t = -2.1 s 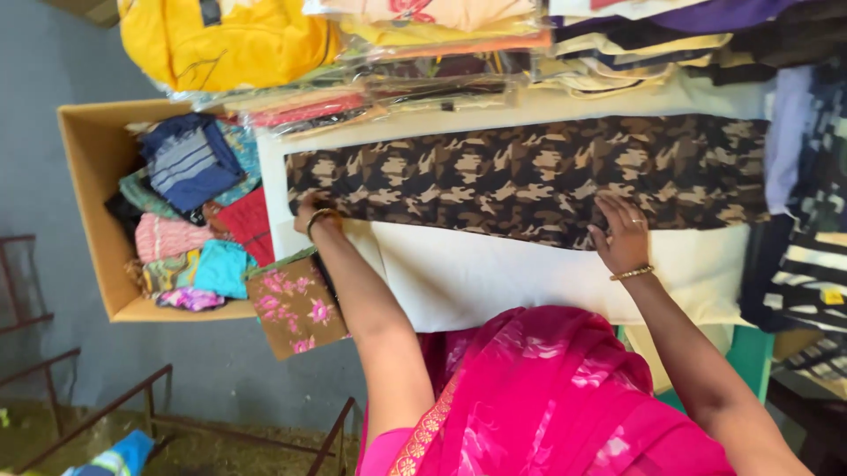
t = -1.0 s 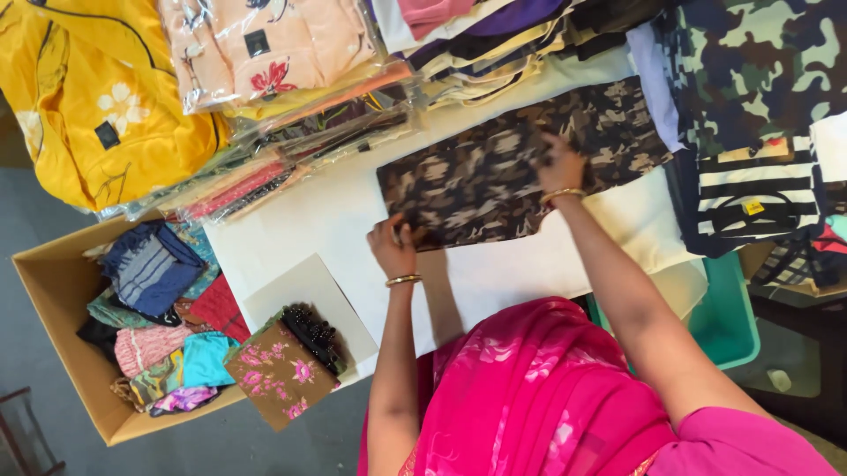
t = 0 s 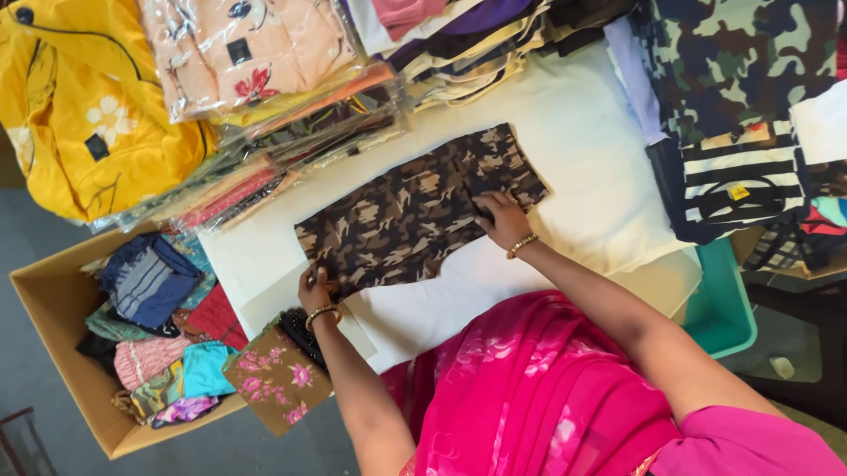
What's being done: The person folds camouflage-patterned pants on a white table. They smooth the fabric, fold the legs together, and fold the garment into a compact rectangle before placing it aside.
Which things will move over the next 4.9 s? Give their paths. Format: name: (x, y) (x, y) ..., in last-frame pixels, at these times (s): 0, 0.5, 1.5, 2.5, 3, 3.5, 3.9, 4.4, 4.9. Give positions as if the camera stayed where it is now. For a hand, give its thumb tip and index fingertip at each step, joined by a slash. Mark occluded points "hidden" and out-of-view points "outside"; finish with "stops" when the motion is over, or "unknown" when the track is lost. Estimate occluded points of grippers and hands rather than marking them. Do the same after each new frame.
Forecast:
brown camouflage pants: (421, 212) (411, 220) (472, 193) (494, 159) (502, 205) (498, 206) (501, 207) (669, 155) outside
left hand: (322, 267)/(317, 265) (337, 266)/(321, 261) (489, 236)/(473, 209) (426, 199)/(421, 191) (430, 252)/(436, 240) (463, 231)/(453, 201) (454, 223)/(428, 209) (532, 177)/(527, 140) outside
right hand: (479, 221)/(474, 200) (473, 195)/(480, 165) (491, 196)/(499, 186) (530, 155)/(530, 131) (544, 203)/(533, 187) (522, 211)/(544, 174) (520, 214)/(523, 194) (617, 198)/(622, 180) (739, 111)/(769, 107)

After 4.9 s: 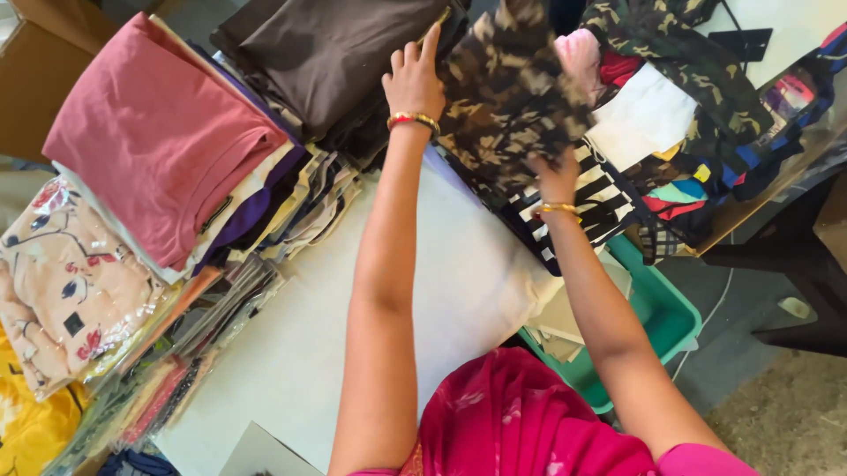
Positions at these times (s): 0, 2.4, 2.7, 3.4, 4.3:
brown camouflage pants: (510, 99) (195, 370) stops
dark green camouflage pants: (708, 86) hidden (377, 252) (286, 408) (320, 334)
left hand: (449, 91)/(445, 29) (323, 337)/(289, 328) (341, 334)/(300, 324) (130, 451)/(117, 459) (325, 405)/(294, 420)

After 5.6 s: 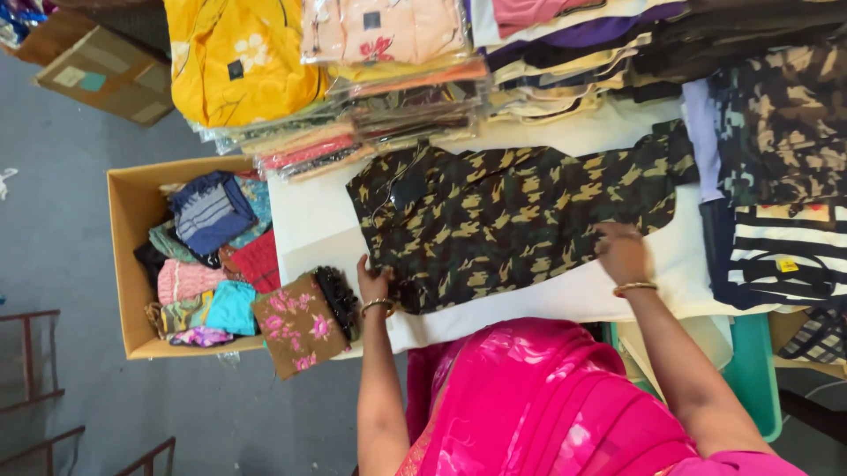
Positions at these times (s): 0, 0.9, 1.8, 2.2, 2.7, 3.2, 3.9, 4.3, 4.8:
dark green camouflage pants: (510, 218) (490, 218) (492, 211) (492, 216) (497, 216) (531, 211) (516, 218) (473, 241) (446, 247)
left hand: (391, 269)/(368, 253) (368, 214)/(358, 211) (367, 216)/(369, 207) (367, 185)/(359, 178) (357, 192)/(351, 188) (404, 223)/(406, 216) (351, 261)/(347, 242) (288, 284)/(281, 271) (251, 343)/(243, 333)
right hand: (599, 246)/(592, 227) (525, 275)/(512, 258) (514, 272)/(505, 259) (471, 296)/(456, 291) (415, 300)/(393, 291) (424, 250)/(427, 239) (488, 266)/(477, 250) (547, 271)/(538, 261) (551, 191)/(547, 185)

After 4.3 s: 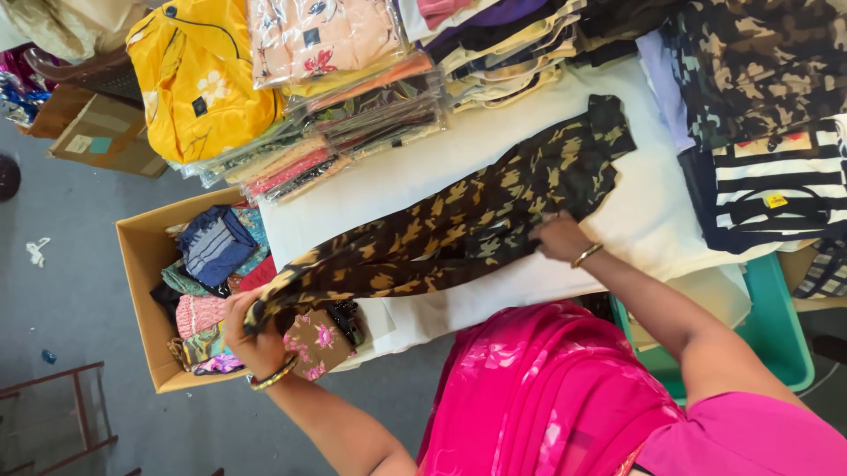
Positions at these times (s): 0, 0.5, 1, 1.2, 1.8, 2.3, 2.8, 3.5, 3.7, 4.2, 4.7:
dark green camouflage pants: (457, 231) (426, 241) (398, 205) (413, 173) (427, 195) (430, 194) (424, 198) (406, 212) (397, 201) (437, 206) (444, 208)
left hand: (273, 301)/(264, 290) (237, 363)/(230, 354) (192, 317)/(186, 315) (197, 280)/(185, 280) (247, 281)/(242, 273) (242, 278)/(247, 267) (245, 278)/(222, 279) (193, 281)/(172, 273) (181, 263)/(158, 254) (244, 274)/(228, 263) (265, 277)/(252, 267)
right hand: (543, 250)/(533, 241) (531, 168)/(526, 163) (602, 105)/(595, 101) (639, 94)/(635, 95) (579, 197)/(581, 188) (605, 138)/(619, 139) (592, 151)/(614, 142) (645, 115)/(683, 99) (669, 93)/(713, 73) (671, 181)/(691, 176) (683, 183)/(716, 170)

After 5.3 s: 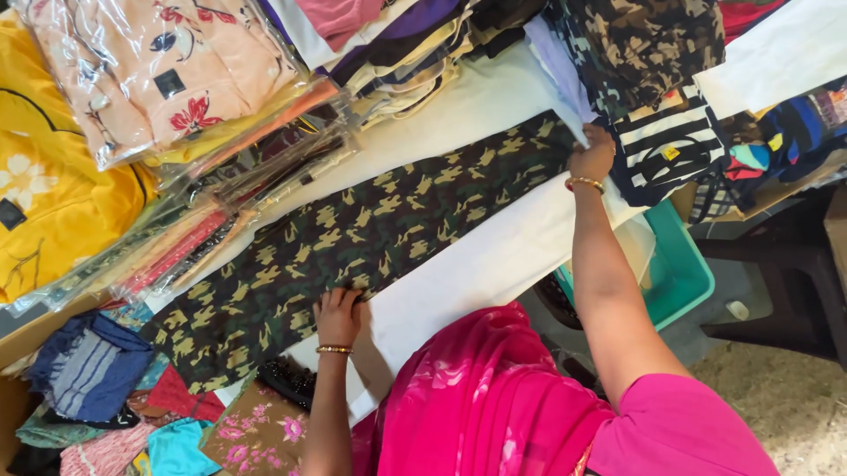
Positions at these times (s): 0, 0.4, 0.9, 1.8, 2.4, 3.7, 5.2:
dark green camouflage pants: (364, 238) (364, 235) (374, 229) (365, 233) (322, 262) (344, 251) (378, 232)
left hand: (357, 306)/(358, 294) (359, 304)/(359, 298) (392, 254)/(385, 233) (364, 226)/(341, 207) (352, 232)/(353, 224) (386, 260)/(369, 235) (361, 260)/(333, 241)
right hand: (579, 146)/(585, 127) (516, 178)/(525, 151) (430, 244)/(416, 215) (524, 155)/(541, 128) (437, 223)/(434, 199) (476, 178)/(484, 164) (389, 262)/(381, 242)

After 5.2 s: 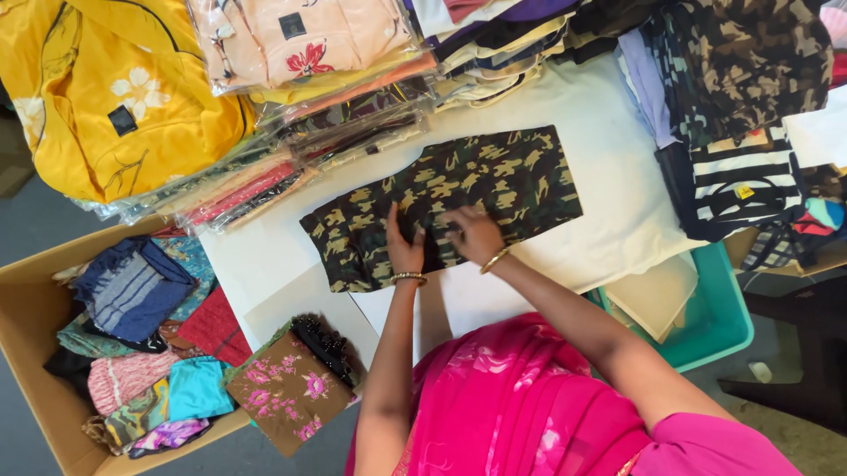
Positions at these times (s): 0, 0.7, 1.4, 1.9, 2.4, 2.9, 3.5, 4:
dark green camouflage pants: (443, 205) (439, 208) (437, 208) (397, 216) (382, 224) (384, 226) (419, 222) (469, 217)
left hand: (418, 230)/(396, 205) (454, 222)/(447, 195) (428, 225)/(407, 199) (373, 224)/(385, 217) (351, 245)/(340, 233) (344, 250)/(314, 243) (441, 227)/(413, 201) (460, 247)/(456, 232)
right hand: (448, 236)/(445, 215) (463, 221)/(456, 194) (534, 187)/(561, 155) (411, 268)/(401, 232) (457, 246)/(450, 222) (458, 254)/(452, 228) (489, 216)/(482, 193) (518, 207)/(522, 200)

